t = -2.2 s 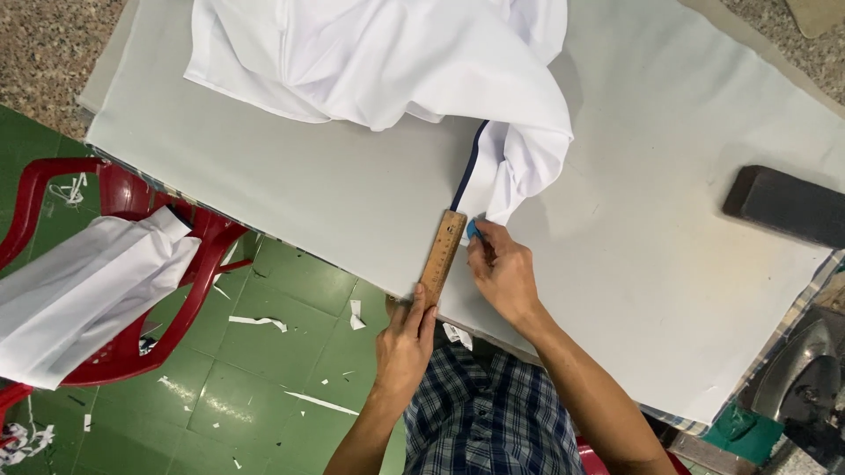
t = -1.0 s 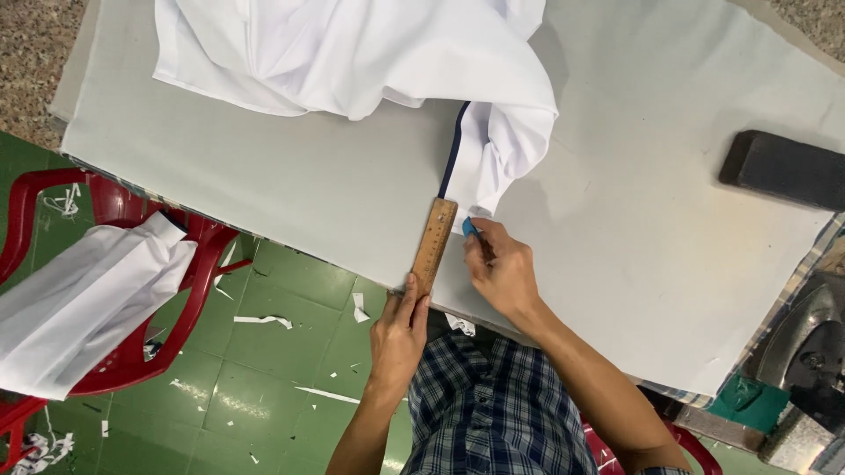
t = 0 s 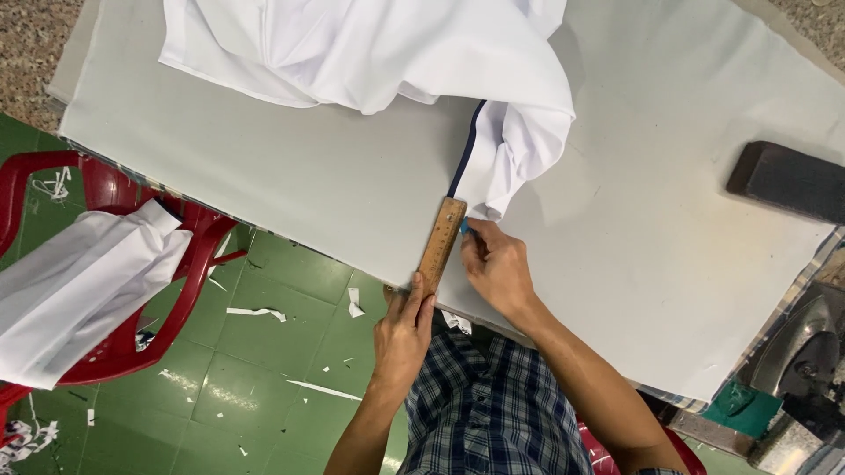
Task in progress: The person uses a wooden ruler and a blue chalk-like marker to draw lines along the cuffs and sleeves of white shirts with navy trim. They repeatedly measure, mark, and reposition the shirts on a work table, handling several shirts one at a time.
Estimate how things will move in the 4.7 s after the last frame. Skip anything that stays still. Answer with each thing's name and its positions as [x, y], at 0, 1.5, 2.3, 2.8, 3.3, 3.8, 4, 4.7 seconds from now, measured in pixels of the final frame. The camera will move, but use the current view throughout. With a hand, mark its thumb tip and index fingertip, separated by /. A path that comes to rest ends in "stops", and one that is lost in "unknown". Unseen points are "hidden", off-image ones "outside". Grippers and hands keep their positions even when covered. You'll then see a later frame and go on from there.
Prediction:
wooden ruler: [426, 277] [326, 155] [337, 221] [323, 208] [281, 201] [285, 206] [287, 206] [292, 208]
blue tailor's chalk: [465, 226] [629, 241] stops
white shirt with navy cuffs: [376, 33] outside outside outside outside stops
left hand: [433, 300]/[423, 275] [343, 151]/[336, 166] [376, 175]/[383, 166] [376, 174]/[381, 166] [372, 207]/[387, 187] [383, 209]/[400, 193] stops
right hand: [470, 240]/[469, 228] [434, 131]/[478, 90] [481, 242]/[474, 230] [422, 210]/[505, 181] [404, 210]/[515, 202] [402, 213]/[515, 204] [401, 214]/[515, 205] [597, 255]/[616, 253]

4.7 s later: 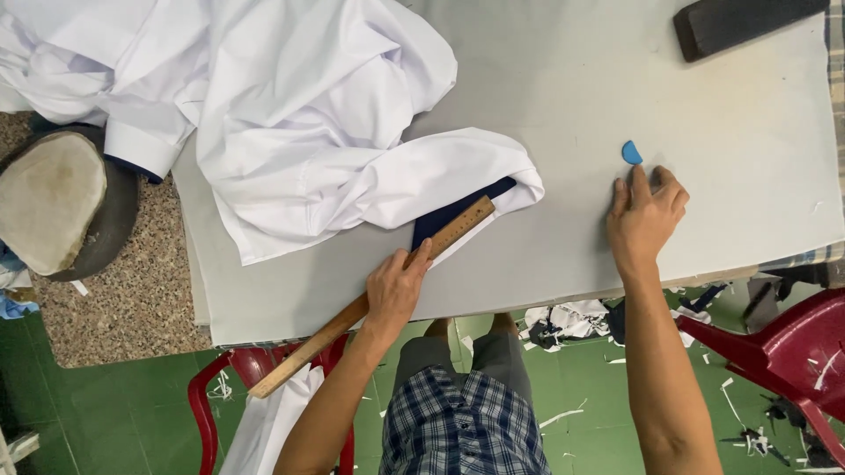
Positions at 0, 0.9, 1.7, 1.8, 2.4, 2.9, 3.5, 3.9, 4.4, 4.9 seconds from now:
wooden ruler: [367, 301] [365, 301] [365, 300] [365, 301] [356, 331] [482, 375] [555, 330] stops
blue tailor's chalk: [631, 153] [504, 226] [475, 230] [473, 230] [500, 224] [488, 205] [485, 205] [481, 222] stops
left hand: [430, 262]/[431, 242] [428, 262]/[431, 244] [427, 262]/[430, 246] [427, 262]/[428, 246] [417, 278]/[415, 261] [489, 321]/[463, 310] [542, 283]/[513, 284] stops
right hand: [621, 181]/[637, 168] [506, 230]/[508, 222] [481, 239]/[479, 232] [483, 239]/[479, 234] [513, 226]/[507, 218] [504, 208]/[503, 206] [500, 199]/[496, 194] [494, 210]/[484, 211] stops

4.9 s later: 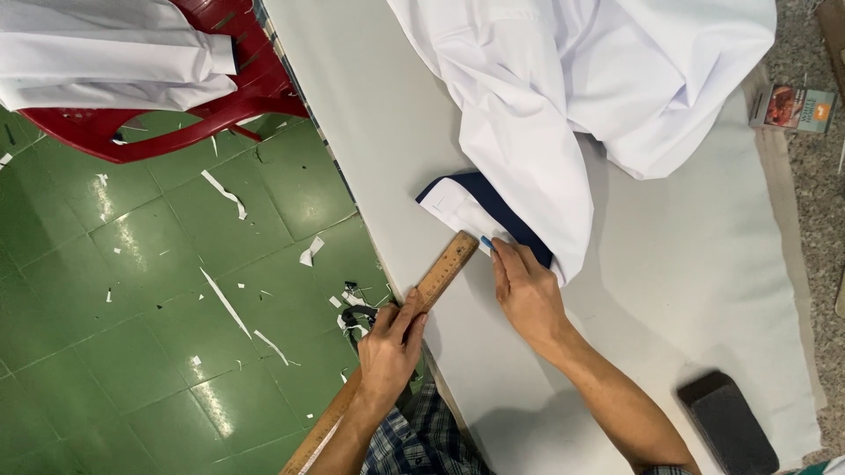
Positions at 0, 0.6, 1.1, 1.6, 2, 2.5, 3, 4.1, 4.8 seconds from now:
wooden ruler: [384, 348] [386, 348] [384, 349] [383, 332] [406, 313] [409, 310] [410, 308] [428, 230] [408, 307]
blue tailor's chalk: [487, 241] [482, 237] [474, 234] [504, 252] [490, 246] [482, 236] [477, 242] [607, 315] [607, 315]
left hand: [422, 319]/[413, 290] [425, 319]/[413, 289] [424, 317]/[413, 287] [414, 314]/[402, 288] [429, 312]/[416, 281] [433, 312]/[419, 282] [433, 309]/[423, 283] [423, 246]/[451, 213] [434, 318]/[469, 291]
right hand: [495, 257]/[497, 239] [493, 249]/[493, 236] [516, 262]/[483, 236] [512, 268]/[512, 253] [495, 260]/[497, 246] [488, 250]/[489, 235] [482, 254]/[479, 244] [588, 366]/[629, 368] outside

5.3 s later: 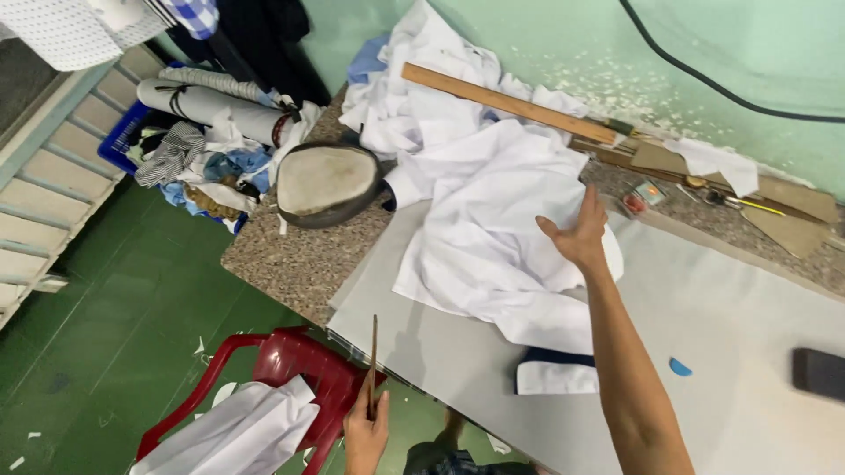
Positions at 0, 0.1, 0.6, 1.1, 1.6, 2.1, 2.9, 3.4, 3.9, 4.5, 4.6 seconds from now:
wooden ruler: [371, 402] [356, 388] [393, 392] [462, 314] [411, 279] [431, 389] [472, 429] outside outside outside outside
blue tailor's chalk: [679, 367] [679, 367] [679, 367] [679, 367] [679, 367] [679, 367] hidden hidden hidden hidden [758, 462]
white shirt with navy cuffs: [502, 231] [502, 231] [509, 219] [504, 249] [510, 222] [513, 218] [511, 211] [511, 211] [496, 210] [494, 227] [492, 228]
left hand: [386, 395]/[369, 370] [373, 385]/[355, 364] [411, 390]/[397, 364] [478, 315]/[465, 315] [427, 277]/[404, 264] [448, 392]/[430, 367] [493, 444]/[485, 397] outside/[573, 455] outside/[580, 460] outside outside
right hand: [538, 220]/[587, 189] [489, 202]/[504, 173] [463, 213]/[452, 187] outside [683, 471]/[690, 470] [691, 378]/[678, 386] outside/[660, 456] [700, 398]/[699, 382] [672, 393]/[677, 404] [748, 470]/[729, 440] [765, 474]/[757, 447]

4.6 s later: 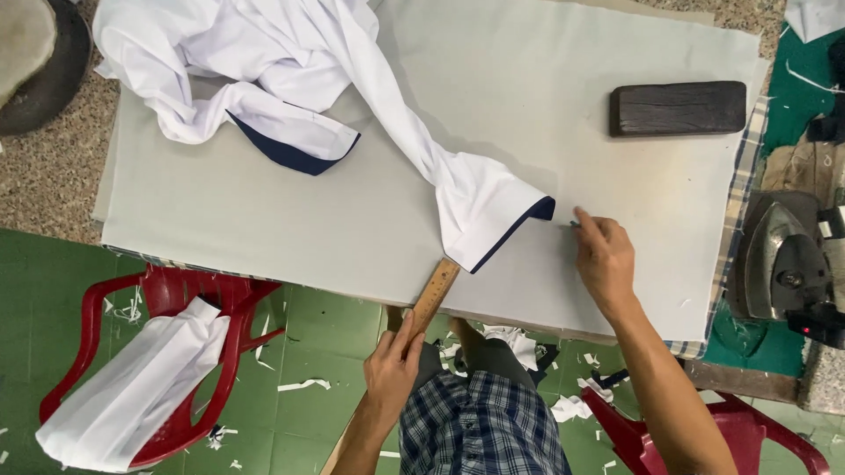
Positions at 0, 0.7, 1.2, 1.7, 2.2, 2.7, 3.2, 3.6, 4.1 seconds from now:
wooden ruler: [400, 348] [383, 343] [382, 334] [385, 324] [402, 315] [406, 310] [407, 309] [380, 312] [342, 319]
blue tailor's chalk: [574, 224] [486, 262] [465, 260] [502, 265] [489, 271] [473, 257] [466, 259] [505, 267] [562, 255]
left hand: [420, 337]/[409, 313] [414, 325]/[408, 300] [412, 325]/[407, 298] [408, 323]/[402, 295] [417, 320]/[415, 290] [420, 317]/[416, 286] [420, 317]/[416, 286] [395, 321]/[388, 289] [375, 307]/[362, 276]
right hand: [592, 234]/[580, 210] [493, 271]/[488, 254] [474, 268]/[474, 259] [504, 279]/[506, 263] [488, 285]/[495, 268] [471, 266]/[475, 252] [464, 270]/[469, 257] [501, 282]/[510, 266] [567, 263]/[571, 255]

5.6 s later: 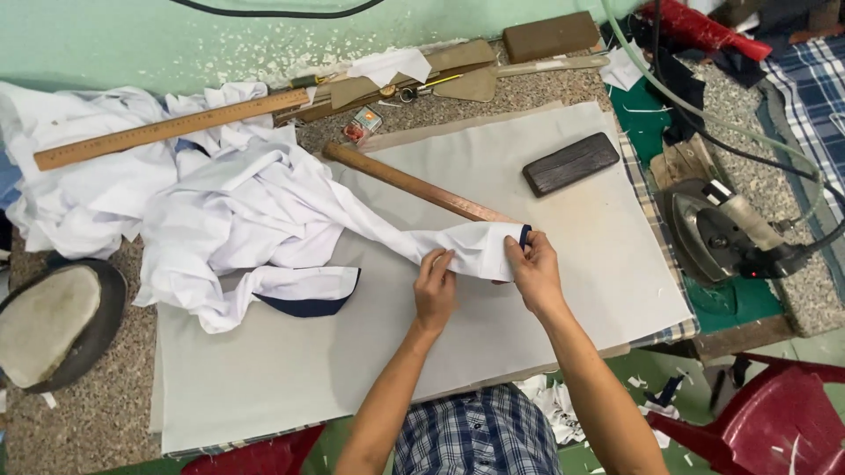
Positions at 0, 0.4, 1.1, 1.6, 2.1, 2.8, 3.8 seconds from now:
wooden ruler: [422, 187] [422, 187] [422, 187] [422, 187] [422, 187] [387, 243] [359, 295]
white shirt with navy cuffs: [244, 218] [256, 220] [256, 217] [259, 203] stops
left hand: [445, 266]/[449, 253] [427, 282]/[434, 276] [467, 327]/[460, 300] [422, 327]/[435, 301] [442, 253]/[449, 241] [415, 248]/[434, 249] [389, 304]/[400, 287]
right hand: [507, 239]/[510, 238] [506, 257]/[509, 255] [499, 301]/[497, 285] [445, 306]/[513, 299] [433, 304]/[513, 298] [436, 303]/[515, 301] [539, 301]/[556, 294]

